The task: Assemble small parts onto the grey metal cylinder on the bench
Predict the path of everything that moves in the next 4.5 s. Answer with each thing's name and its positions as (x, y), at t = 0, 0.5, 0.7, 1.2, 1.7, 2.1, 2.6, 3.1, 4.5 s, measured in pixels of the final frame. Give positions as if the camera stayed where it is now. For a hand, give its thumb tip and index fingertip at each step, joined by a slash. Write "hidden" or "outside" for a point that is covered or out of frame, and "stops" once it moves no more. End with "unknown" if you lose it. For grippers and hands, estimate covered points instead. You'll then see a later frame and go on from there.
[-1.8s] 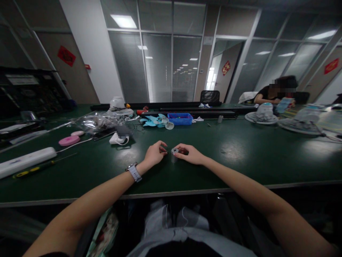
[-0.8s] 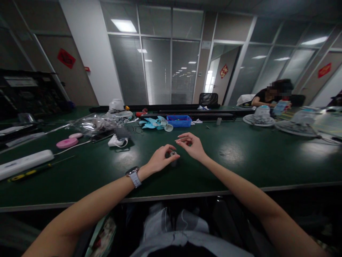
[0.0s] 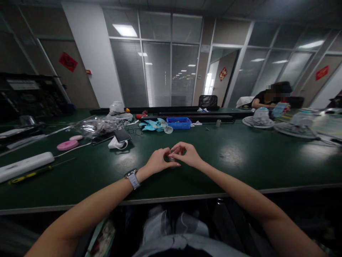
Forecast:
right hand: (170, 156)/(172, 150) (174, 152)/(173, 148) (173, 154)/(173, 148) (176, 150)/(178, 145) (178, 159)/(178, 155) (174, 153)/(175, 152) (174, 155)/(173, 155) (171, 157)/(173, 151) (178, 151)/(187, 152)

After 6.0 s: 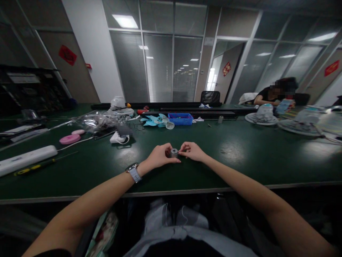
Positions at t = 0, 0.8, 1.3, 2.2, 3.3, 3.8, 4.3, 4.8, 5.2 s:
right hand: (178, 154)/(181, 151) (175, 149)/(179, 144) (173, 151)/(177, 147) (172, 150)/(174, 146) (177, 146)/(179, 140) (179, 154)/(178, 149) (174, 151)/(175, 147) (178, 144)/(178, 142) (174, 151)/(175, 144)

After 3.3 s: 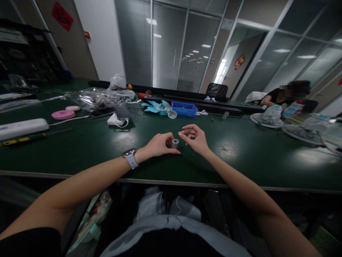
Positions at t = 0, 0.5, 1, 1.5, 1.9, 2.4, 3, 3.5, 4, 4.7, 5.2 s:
right hand: (180, 136)/(182, 130) (179, 145)/(179, 139) (176, 141)/(177, 137) (181, 134)/(180, 132) (176, 141)/(177, 134) (181, 145)/(180, 140) (178, 140)/(179, 133) (176, 140)/(177, 134) (177, 140)/(176, 135) (178, 139)/(175, 135) (177, 140)/(178, 134)

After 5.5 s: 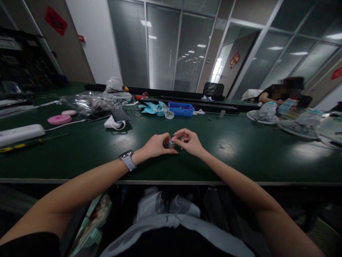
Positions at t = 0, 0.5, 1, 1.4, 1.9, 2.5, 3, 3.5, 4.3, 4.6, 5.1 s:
right hand: (173, 141)/(174, 135) (176, 137)/(175, 134) (173, 141)/(174, 135) (178, 137)/(180, 133) (177, 144)/(178, 137) (175, 141)/(176, 132) (174, 139)/(175, 132) (172, 142)/(174, 133) (178, 147)/(176, 139) (177, 140)/(179, 136) (173, 140)/(175, 138)

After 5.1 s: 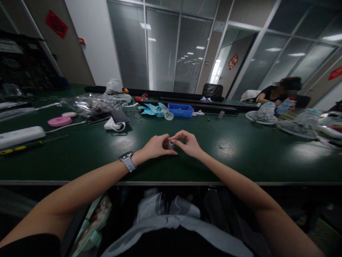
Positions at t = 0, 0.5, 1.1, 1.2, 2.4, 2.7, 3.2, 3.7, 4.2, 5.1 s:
right hand: (172, 141)/(174, 139) (175, 139)/(177, 133) (178, 138)/(184, 134) (179, 145)/(182, 139) (173, 142)/(176, 139) (173, 142)/(176, 137) (172, 143)/(175, 136) (179, 144)/(180, 139) (178, 144)/(176, 139) (172, 141)/(173, 137)

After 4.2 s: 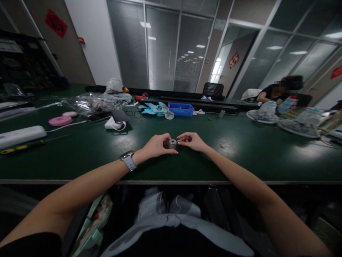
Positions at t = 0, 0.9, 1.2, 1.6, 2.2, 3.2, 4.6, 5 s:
right hand: (178, 144)/(177, 138) (173, 141)/(173, 136) (176, 136)/(177, 132) (174, 139)/(176, 134) (180, 148)/(185, 143) (174, 141)/(180, 141) (178, 147)/(179, 140) (177, 138)/(180, 134)

